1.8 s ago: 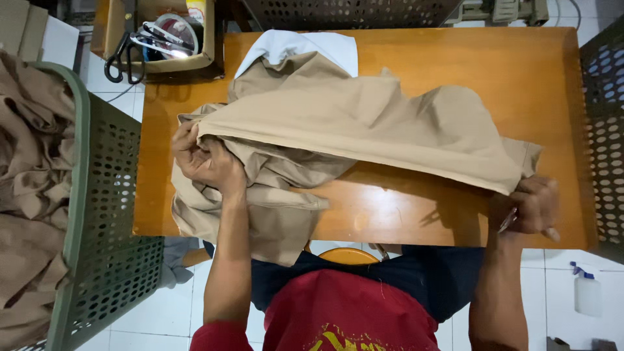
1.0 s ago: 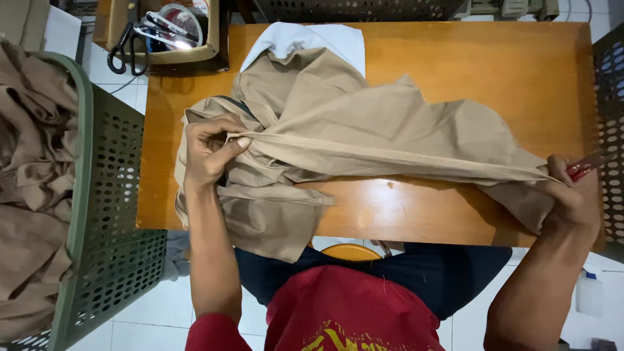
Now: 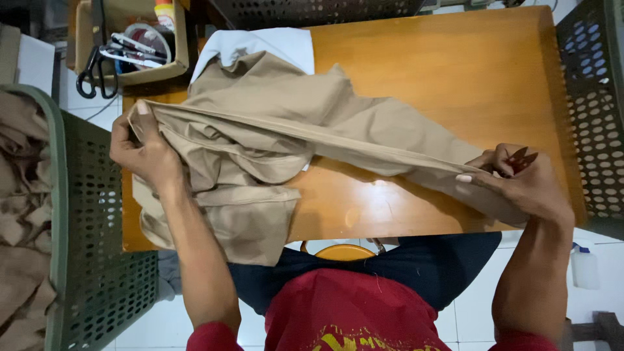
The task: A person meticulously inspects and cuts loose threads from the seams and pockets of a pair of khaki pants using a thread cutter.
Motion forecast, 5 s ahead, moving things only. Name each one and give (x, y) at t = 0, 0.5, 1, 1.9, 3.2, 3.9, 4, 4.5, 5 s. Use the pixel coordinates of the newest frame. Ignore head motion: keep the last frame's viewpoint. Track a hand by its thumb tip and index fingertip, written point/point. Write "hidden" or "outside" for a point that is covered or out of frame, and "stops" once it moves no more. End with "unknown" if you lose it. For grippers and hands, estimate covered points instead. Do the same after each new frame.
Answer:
khaki pants with white pockets: (283, 141) (278, 148) (272, 135) (263, 149) (267, 149) (273, 156) (272, 158) (270, 154) (259, 151)
red thread snips: (519, 161) (430, 163) (469, 146) (462, 197) (489, 169) (525, 181) (527, 181) (502, 195) (417, 196)
left hand: (141, 107)/(141, 134) (375, 174)/(382, 155) (304, 156)/(303, 153) (382, 205)/(371, 173) (268, 141)/(271, 161) (302, 269)/(316, 262) (300, 272)/(318, 261) (311, 275)/(314, 254) (304, 234)/(324, 224)
right hand: (465, 174)/(516, 178) (382, 183)/(433, 185) (413, 182)/(472, 166) (397, 185)/(456, 203) (430, 191)/(468, 186) (446, 172)/(493, 191) (446, 171)/(495, 190) (429, 192)/(476, 206) (372, 205)/(412, 208)

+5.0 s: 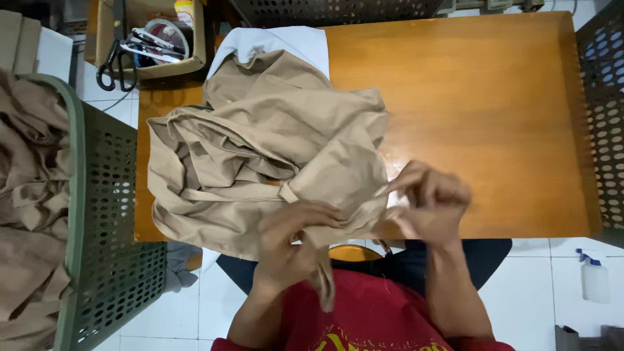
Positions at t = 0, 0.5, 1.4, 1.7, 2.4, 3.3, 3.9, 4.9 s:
khaki pants with white pockets: (273, 146) (266, 150) (298, 155) (299, 153) (290, 152) (284, 151) (286, 150) (284, 140)
red thread snips: (429, 198) (396, 156) (503, 190) (505, 195) (497, 179) (427, 203) (425, 205) (429, 179)
left hand: (315, 231)/(336, 222) (248, 217)/(261, 231) (335, 202)/(330, 193) (324, 201)/(326, 192) (317, 204)/(316, 219) (317, 203)/(314, 205) (343, 197)/(337, 175) (323, 197)/(321, 181)
right hand: (383, 205)/(424, 210) (365, 167)/(359, 147) (462, 157)/(474, 164) (460, 164)/(466, 171) (448, 165)/(452, 172) (384, 188)/(377, 193) (382, 188)/(380, 185) (392, 177)/(387, 169)

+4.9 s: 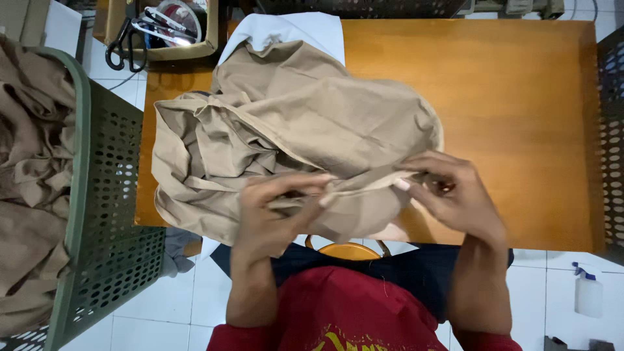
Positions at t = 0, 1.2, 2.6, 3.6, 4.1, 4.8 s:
khaki pants with white pockets: (294, 135) (381, 148) (346, 143) (336, 161) (338, 159) (337, 152)
red thread snips: (439, 183) hidden (467, 167) (527, 205) (526, 202) (505, 222)
left hand: (331, 196)/(331, 178) (343, 112)/(342, 107) (281, 175)/(276, 158) (297, 170)/(295, 176) (298, 171)/(294, 178) (286, 174)/(282, 177)
right hand: (400, 179)/(396, 171) (589, 188)/(594, 225) (430, 154)/(438, 147) (469, 178)/(476, 182) (476, 172)/(479, 185) (449, 193)/(456, 194)

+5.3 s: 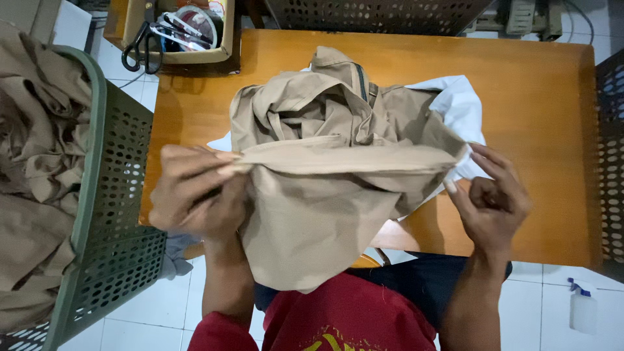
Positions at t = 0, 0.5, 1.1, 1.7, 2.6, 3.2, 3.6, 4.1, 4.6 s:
khaki pants with white pockets: (343, 161) (338, 153) (348, 145) (346, 141) (354, 146) (353, 148) (355, 146) stops
red thread snips: (492, 199) (491, 185) (486, 188) (464, 165) (485, 256) (465, 270) (465, 267) (485, 274) (480, 233)
left hand: (252, 166)/(236, 176) (221, 110)/(196, 91) (386, 170)/(381, 139) (412, 183)/(408, 182) (419, 203)/(417, 211) (421, 202)/(409, 218) (421, 205)/(412, 215) (421, 207)/(412, 216) (419, 202)/(412, 208)
right hand: (450, 177)/(475, 155) (460, 156)/(462, 160) (451, 169)/(451, 162) (424, 142)/(421, 138) (424, 209)/(431, 208) (439, 216)/(435, 218) (446, 221)/(444, 223) (455, 220)/(452, 228) (468, 249)/(479, 204)

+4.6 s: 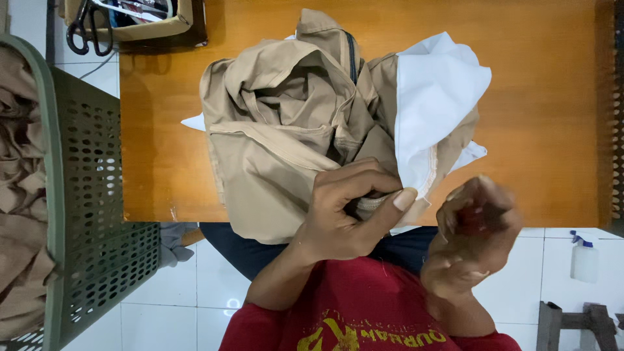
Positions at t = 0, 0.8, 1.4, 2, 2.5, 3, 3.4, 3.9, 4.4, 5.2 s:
khaki pants with white pockets: (333, 127) (336, 128) (337, 128) (337, 127) (335, 130) (334, 128) (332, 128) (327, 127) (349, 133) (344, 134)
red thread snips: (480, 218) (433, 217) (432, 216) (426, 226) (446, 225) (506, 173) (496, 84) (460, 102) (607, 130) (560, 137)
left hand: (409, 192)/(402, 197) (415, 201)/(409, 207) (414, 203)/(411, 207) (404, 194)/(400, 201) (396, 178)/(396, 192) (352, 165)/(346, 175) (322, 164)/(317, 173) (308, 175)/(309, 149) (262, 129)/(261, 118) (242, 152)/(234, 138)
right hand: (467, 238)/(479, 184) (429, 228)/(439, 212) (429, 222)/(439, 208) (432, 233)/(437, 215) (414, 187)/(420, 188) (465, 175)/(470, 177) (453, 85)/(458, 77) (426, 101)/(438, 92) (533, 109)/(558, 97) (500, 110)/(518, 106)

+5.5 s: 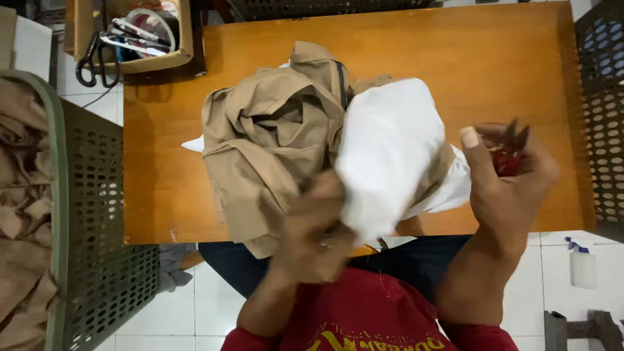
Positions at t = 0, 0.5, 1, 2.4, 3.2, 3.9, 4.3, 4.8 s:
khaki pants with white pockets: (322, 151) (337, 159) (343, 158) (368, 175) (367, 162) (345, 151) (356, 139) (358, 139)
red thread snips: (510, 151) (478, 149) (523, 172) (586, 183) (586, 181) (477, 181) (495, 184) (496, 192)
left hand: (350, 223)/(352, 220) (452, 270)/(460, 266) (436, 157)/(467, 87) (427, 101)/(429, 102) (394, 80)/(406, 47) (412, 92)/(397, 54) (410, 140)/(386, 167) (407, 146)/(382, 176)
right hand: (475, 128)/(475, 130) (446, 165)/(471, 143) (494, 158)/(494, 159) (571, 146)/(574, 147) (545, 145)/(554, 156) (436, 172)/(451, 163) (441, 173)/(466, 160) (446, 181)/(468, 165)

